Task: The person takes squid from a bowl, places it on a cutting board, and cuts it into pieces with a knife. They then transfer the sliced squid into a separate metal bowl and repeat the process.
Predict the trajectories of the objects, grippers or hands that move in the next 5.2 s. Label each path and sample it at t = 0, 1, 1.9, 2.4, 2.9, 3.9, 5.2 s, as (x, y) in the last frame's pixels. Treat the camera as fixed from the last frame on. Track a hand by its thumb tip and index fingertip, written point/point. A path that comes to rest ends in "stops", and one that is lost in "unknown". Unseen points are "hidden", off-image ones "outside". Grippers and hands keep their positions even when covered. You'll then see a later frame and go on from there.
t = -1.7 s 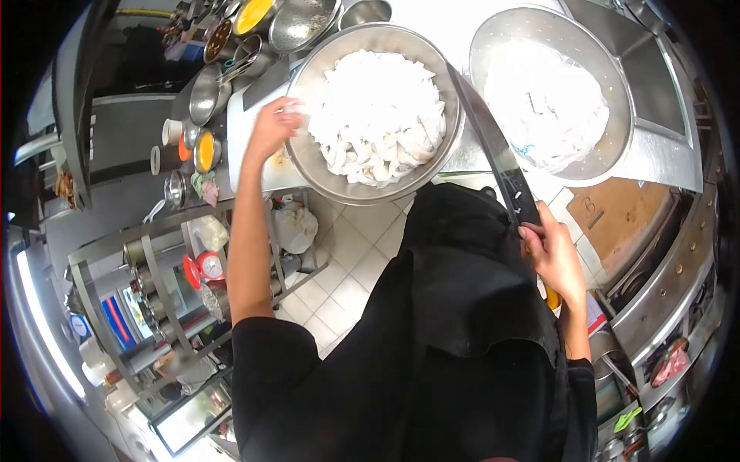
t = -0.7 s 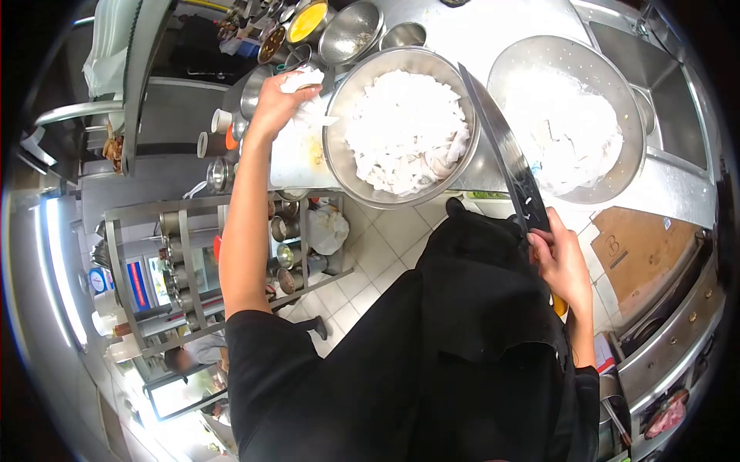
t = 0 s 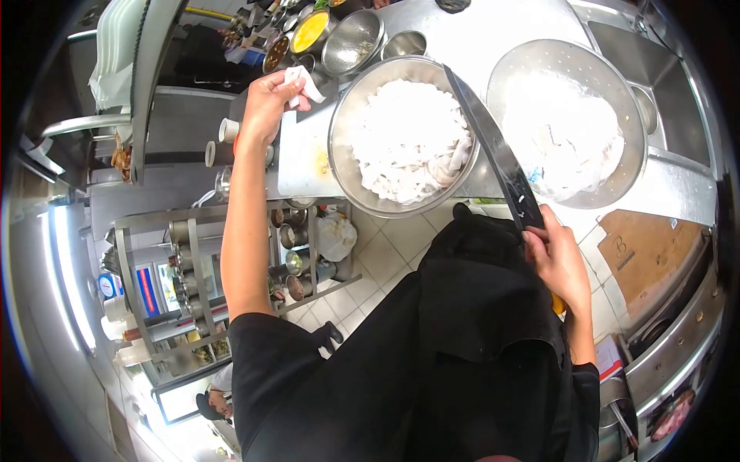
long knife with orange handle: (510, 173) (551, 198) (622, 234) (478, 154) (312, 170) (317, 186) (297, 182)
white squid piece: hidden hidden (549, 114) (302, 131) (281, 163) (267, 174) (267, 174)
left hand: (303, 78)/(309, 79) (396, 86)/(406, 60) (539, 120)/(536, 107) (315, 126)/(326, 119) (283, 154)/(286, 148) (290, 165)/(287, 156) (286, 168)/(284, 161)
right hand: (530, 231)/(533, 206) (561, 262)/(567, 242) (599, 290)/(609, 272) (482, 216)/(485, 189) (309, 200)/(321, 184) (317, 207)/(323, 195) (300, 198)/(299, 189)

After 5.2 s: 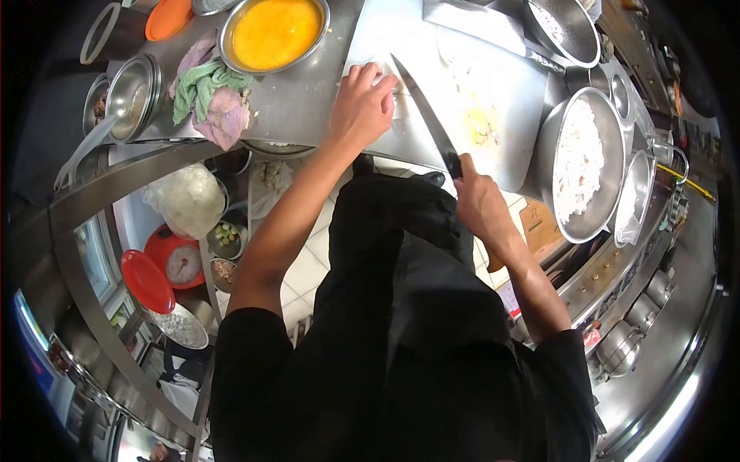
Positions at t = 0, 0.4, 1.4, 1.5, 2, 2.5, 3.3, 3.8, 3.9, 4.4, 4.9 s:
long knife with orange handle: (443, 144) (450, 113) (457, 126) (460, 131) (422, 100) (429, 144) (425, 156) (446, 120) (431, 139) (413, 130) (471, 143)
left hand: (387, 93)/(394, 79) (382, 98)/(388, 84) (379, 115)/(388, 100) (377, 113)/(388, 99) (384, 114)/(394, 101) (383, 114)/(387, 100) (367, 121)/(381, 112) (359, 132)/(373, 123) (362, 126)/(376, 119) (370, 124)/(378, 120) (411, 112)/(412, 100)
right hand: (458, 181)/(464, 166) (451, 140)/(460, 125) (462, 159)/(468, 141) (469, 169)/(476, 148) (434, 122)/(441, 101) (447, 182)/(447, 165) (448, 201)/(452, 186) (451, 152)/(458, 136) (452, 180)/(452, 164) (432, 158)/(435, 140) (483, 176)/(487, 159)

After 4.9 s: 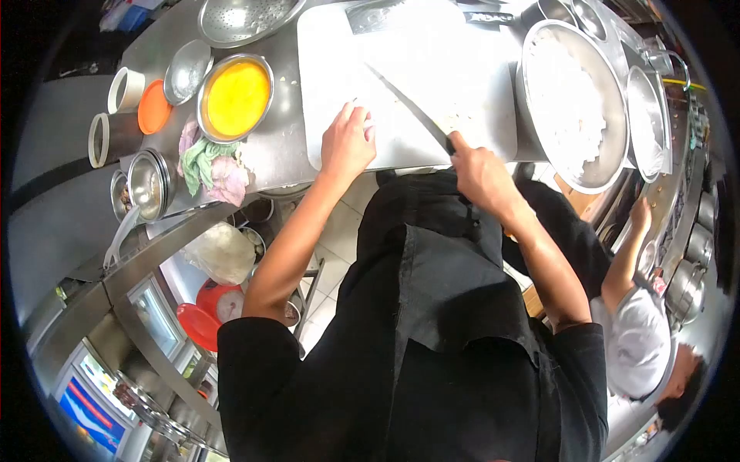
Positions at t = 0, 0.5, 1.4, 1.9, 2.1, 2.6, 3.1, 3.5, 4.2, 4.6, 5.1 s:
long knife with orange handle: (435, 131) (436, 94) (608, 146) (619, 160) (615, 158) (614, 154) (636, 151) (614, 157) (664, 181) (656, 205) (658, 188)
white squid piece: (369, 121) (369, 121) (479, 83) (382, 83) (418, 95) (427, 96) (575, 76) hidden hidden hidden hidden
left hand: (370, 125)/(366, 114) (358, 120)/(358, 112) (474, 90)/(480, 79) (390, 68)/(357, 49) (418, 56)/(393, 45) (428, 98)/(423, 81) (572, 84)/(565, 62) (354, 76)/(347, 68) (653, 133)/(650, 131) (631, 129)/(626, 123) (631, 113)/(627, 101)
right hand: (458, 158)/(456, 140) (452, 121)/(450, 101) (606, 182)/(609, 157) (623, 192)/(620, 174) (620, 197)/(618, 177) (617, 193)/(615, 175) (637, 188)/(636, 166) (626, 196)/(626, 184) (663, 213)/(665, 206) (657, 233)/(657, 226) (657, 215)/(657, 202)

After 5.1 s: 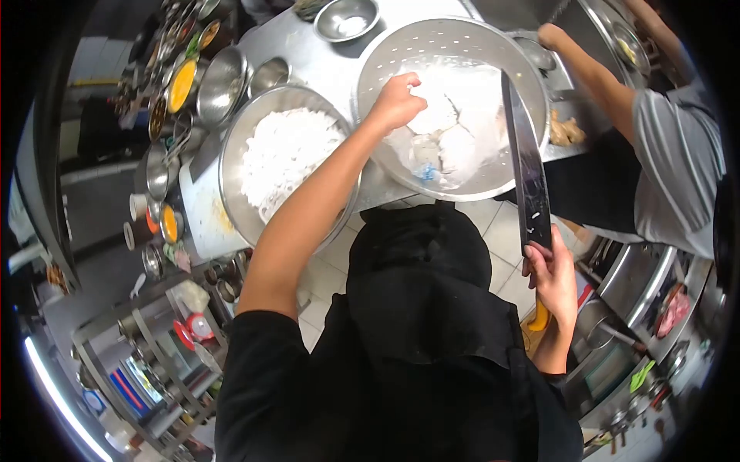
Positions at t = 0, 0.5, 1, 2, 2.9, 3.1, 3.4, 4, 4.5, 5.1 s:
long knife with orange handle: (531, 194) (401, 173) (230, 246) (228, 249) (218, 264) (218, 261) (223, 253) (228, 245) (213, 236) (214, 229)
large white squid piece: (431, 106) (194, 191) (196, 240) (199, 229) (196, 224) (199, 225) (200, 227) (195, 233) (200, 231) (199, 218)
left hand: (420, 99)/(417, 83) (185, 201)/(176, 186) (191, 242)/(185, 233) (203, 230)/(198, 216) (198, 221)/(197, 214) (203, 225)/(200, 217) (203, 227)/(200, 219) (185, 227)/(183, 224) (205, 226)/(194, 212) (199, 214)/(196, 203)
right hand: (529, 247)/(539, 221) (407, 240)/(416, 201) (235, 276)/(241, 256) (233, 273)/(237, 253) (220, 292)/(227, 278) (222, 289)/(228, 276) (229, 283)/(234, 268) (237, 269)/(239, 253) (223, 251)/(222, 244) (219, 247)/(220, 232)

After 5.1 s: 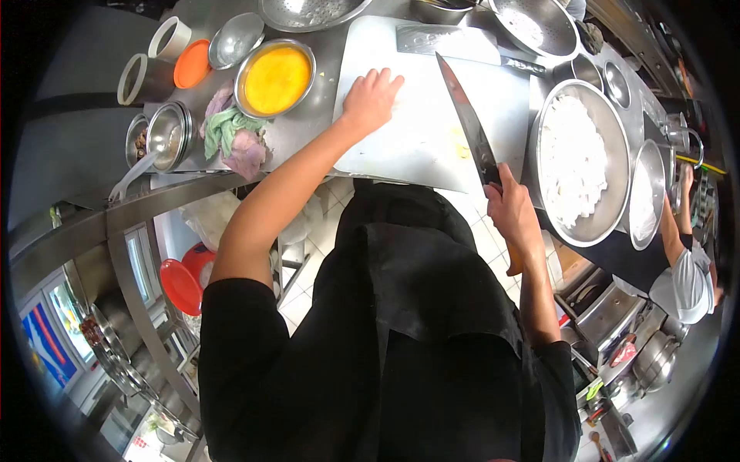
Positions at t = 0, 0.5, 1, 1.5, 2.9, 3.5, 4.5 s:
long knife with orange handle: (482, 152) (483, 170) (461, 160) (433, 157) (435, 127) (424, 158) (423, 149)
large white squid piece: (384, 104) (372, 122) (358, 120) stops
left hand: (384, 98)/(396, 81) (349, 124)/(338, 97) (387, 120)/(394, 94) (384, 112)/(391, 96) (371, 109)/(374, 91) (374, 105)/(378, 89) (378, 142)/(384, 115)
right hand: (493, 187)/(499, 166) (491, 207)/(498, 190) (474, 199)/(480, 186) (450, 196)/(452, 180) (439, 150)/(447, 134) (436, 194)/(441, 177) (443, 186)/(442, 172)

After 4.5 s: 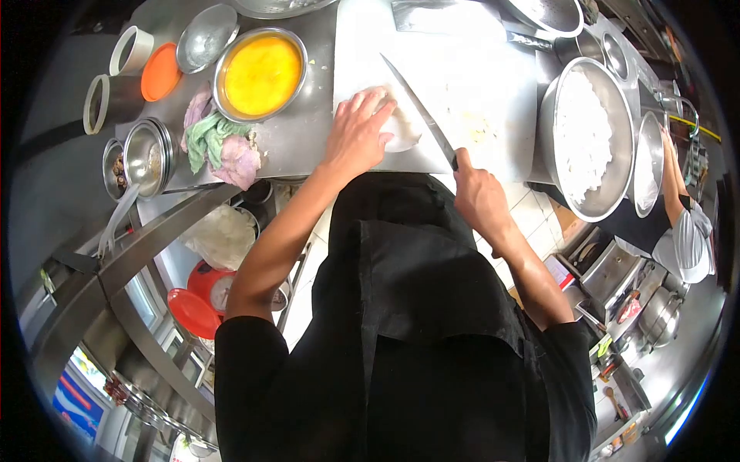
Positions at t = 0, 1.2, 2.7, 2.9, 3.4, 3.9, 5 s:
long knife with orange handle: (439, 139) (437, 161) (420, 142) (410, 126) (418, 134) (383, 95) (426, 122)
left hand: (388, 134)/(393, 104) (395, 133)/(382, 89) (369, 126)/(374, 94) (374, 128)/(375, 93) (364, 118)/(370, 93) (363, 120)/(369, 96) (346, 126)/(353, 104)
right hand: (464, 177)/(462, 162) (454, 200)/(460, 184) (432, 178)/(440, 163) (417, 152)/(424, 138) (442, 170)/(439, 154) (401, 122)/(402, 99) (433, 145)/(435, 127)

